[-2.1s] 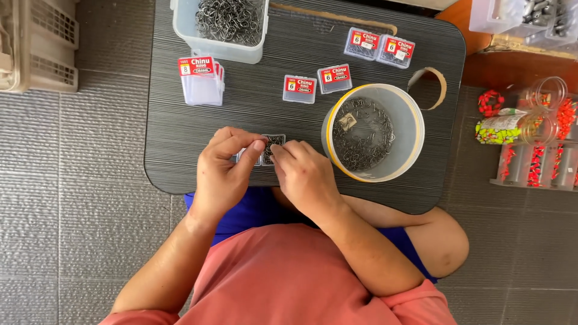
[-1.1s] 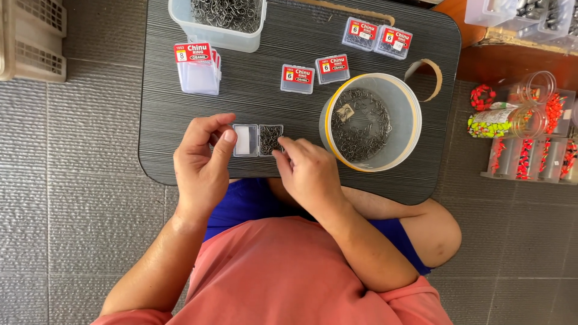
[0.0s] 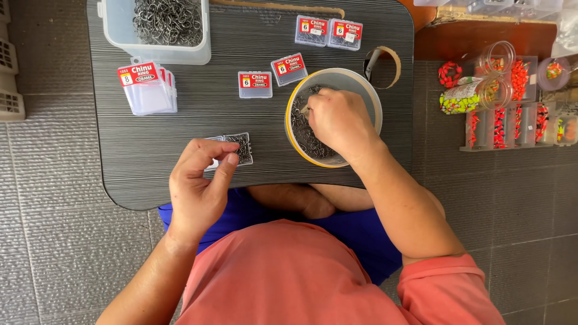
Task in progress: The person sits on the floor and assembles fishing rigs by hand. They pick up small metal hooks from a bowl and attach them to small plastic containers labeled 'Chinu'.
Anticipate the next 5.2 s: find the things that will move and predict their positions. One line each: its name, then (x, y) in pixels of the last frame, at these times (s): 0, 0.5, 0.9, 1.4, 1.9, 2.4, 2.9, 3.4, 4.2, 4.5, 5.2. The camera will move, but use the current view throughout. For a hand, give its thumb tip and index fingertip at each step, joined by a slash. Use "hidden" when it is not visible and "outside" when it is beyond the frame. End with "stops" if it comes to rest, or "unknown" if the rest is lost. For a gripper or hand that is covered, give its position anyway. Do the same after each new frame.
pinch of small metal hooks: hidden (339, 118) (341, 123) (346, 130) (341, 127) (339, 129) (339, 129) (336, 132) stops
left hand: (234, 153)/(237, 145) (314, 133)/(319, 126) (337, 129)/(336, 127) (319, 124)/(323, 126) (235, 144)/(234, 146) (300, 139)/(299, 139) (336, 129)/(337, 127) (323, 121)/(324, 123) (242, 147)/(240, 149) (237, 150)/(236, 154) (330, 130)/(332, 129)
right hand: (315, 108)/(317, 114) (344, 121)/(340, 115) (341, 126)/(339, 121) (345, 132)/(343, 126) (344, 130)/(343, 126) (343, 133)/(340, 126) (340, 133)/(337, 125) (340, 136)/(338, 133) stops

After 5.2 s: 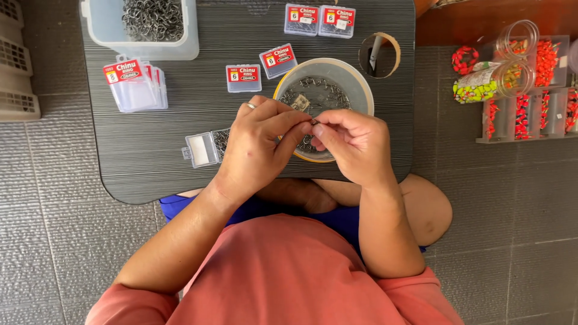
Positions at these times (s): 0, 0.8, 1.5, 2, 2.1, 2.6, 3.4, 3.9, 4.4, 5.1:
small clear Chinu hook box with red label: (210, 147) (210, 147) (210, 147) (210, 147) (210, 147) (210, 147) (176, 145) (176, 138) (178, 143) (164, 143)
pinch of small metal hooks: (313, 121) (309, 121) (304, 122) (308, 121) (308, 119) (222, 135) hidden hidden hidden hidden
pinch of small metal hooks: hidden hidden hidden hidden hidden hidden hidden hidden (292, 113) (217, 141)
left hand: (308, 121)/(310, 119) (296, 115)/(299, 119) (299, 121)/(302, 125) (303, 123)/(306, 129) (301, 121)/(305, 125) (220, 133)/(218, 137) (218, 159)/(203, 131) (202, 133)/(198, 124) (201, 129)/(198, 131) (193, 125)/(190, 126)
right hand: (318, 127)/(318, 124) (317, 124)/(313, 120) (310, 131)/(308, 121) (305, 132)/(304, 127) (299, 135)/(300, 126) (304, 124)/(298, 122) (294, 131)/(299, 138) (290, 121)/(295, 123) (298, 112)/(294, 107) (223, 144)/(216, 141)

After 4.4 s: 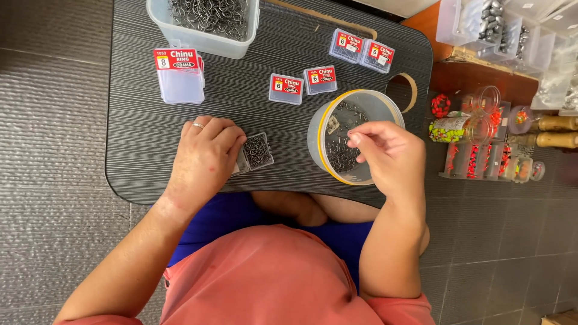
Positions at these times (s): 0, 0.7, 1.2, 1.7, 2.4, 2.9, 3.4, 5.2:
small clear Chinu hook box with red label: (253, 153) (245, 151) (254, 148) (248, 152) (257, 150) (264, 150) (312, 120) (358, 59)
pinch of small metal hooks: (349, 137) (264, 150) hidden hidden hidden hidden hidden hidden
left hand: (245, 134)/(240, 136) (240, 129)/(235, 130) (246, 139)/(243, 136) (241, 169)/(231, 124) (268, 169)/(260, 129) (255, 153)/(259, 130) (282, 162)/(259, 128) unknown
right hand: (355, 137)/(354, 132) (270, 154)/(264, 150) (267, 157)/(269, 148) (268, 158)/(267, 146) (280, 151)/(275, 135) (254, 160)/(263, 143) (298, 131)/(316, 105) (223, 265)/(227, 250)

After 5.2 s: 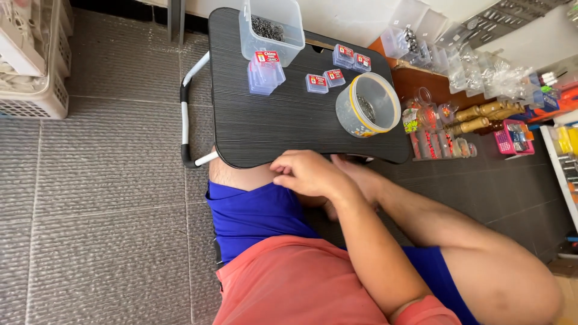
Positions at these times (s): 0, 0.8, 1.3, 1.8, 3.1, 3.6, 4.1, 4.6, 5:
small clear Chinu hook box with red label: (334, 78) (334, 78) (334, 78) (317, 61) (311, 94) (315, 83) (308, 85) stops
round yellow-rimmed plastic bowl of hooks: (368, 106) (368, 106) (347, 62) (356, 57) (346, 70) (346, 70) (346, 70) (346, 70) (342, 79)
right hand: (279, 175)/(276, 168) (315, 123)/(320, 104) (329, 102)/(329, 98) (342, 92)/(344, 82) (297, 118)/(294, 113) (302, 111)/(299, 107) (336, 85)/(333, 81) (334, 96)/(331, 91) (322, 95)/(317, 95)

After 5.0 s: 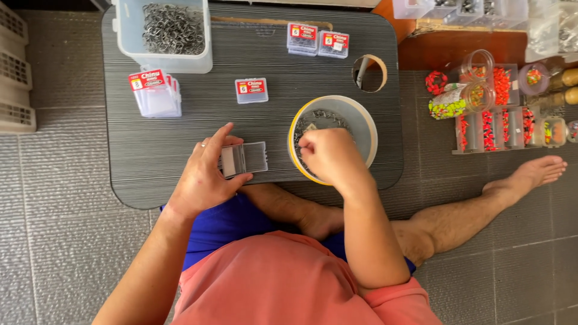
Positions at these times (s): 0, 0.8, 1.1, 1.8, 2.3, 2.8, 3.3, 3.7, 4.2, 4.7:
left hand: (251, 176)/(229, 124) (257, 181)/(248, 136) (301, 166)/(300, 147) (335, 153)/(332, 151) (323, 154)/(321, 153) (252, 160)/(247, 165) (315, 149)/(313, 145) (332, 148)/(331, 148) (330, 142)/(327, 146) (246, 155)/(246, 157)
right hand: (306, 150)/(302, 148) (341, 145)/(340, 137) (341, 145)/(340, 137) (345, 147)/(344, 139) (344, 145)/(345, 137) (340, 144)/(341, 136) (338, 149)/(338, 141) (338, 150)/(338, 142) (335, 151)/(341, 127) (335, 149)/(339, 129)

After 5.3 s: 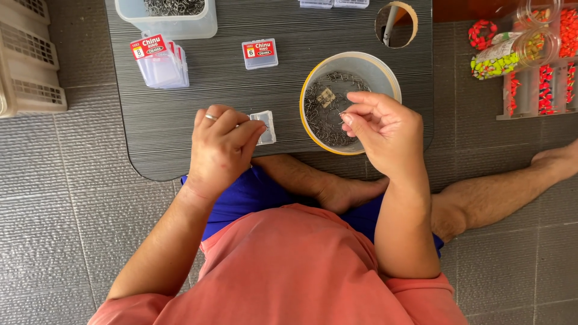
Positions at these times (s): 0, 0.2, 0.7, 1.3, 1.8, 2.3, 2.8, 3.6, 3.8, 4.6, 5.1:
small clear Chinu hook box with red label: (260, 128) (260, 128) (260, 128) (260, 128) (260, 128) (260, 128) (244, 122) (245, 111) (249, 99) (251, 71) (251, 71)
pinch of small metal hooks: (341, 114) (344, 108) (259, 124) (248, 137) (250, 148) hidden hidden hidden hidden hidden hidden
left hand: (264, 125)/(258, 129) (258, 120)/(256, 122) (249, 123)/(252, 126) (243, 133)/(246, 137) (243, 138)/(240, 139) (224, 130)/(222, 130) (253, 126)/(251, 127) (252, 141)/(245, 116) (249, 128)/(249, 103) (246, 93)/(240, 67) (282, 141)/(286, 137)
right hand: (348, 117)/(349, 96) (349, 110)/(344, 100) (266, 141)/(260, 119) (257, 139)/(251, 137) (259, 149)/(251, 150) (267, 133)/(265, 132) (265, 143)/(264, 136) (263, 154)/(260, 146) (266, 160)/(264, 153) (286, 164)/(284, 159) (314, 121)/(313, 91)

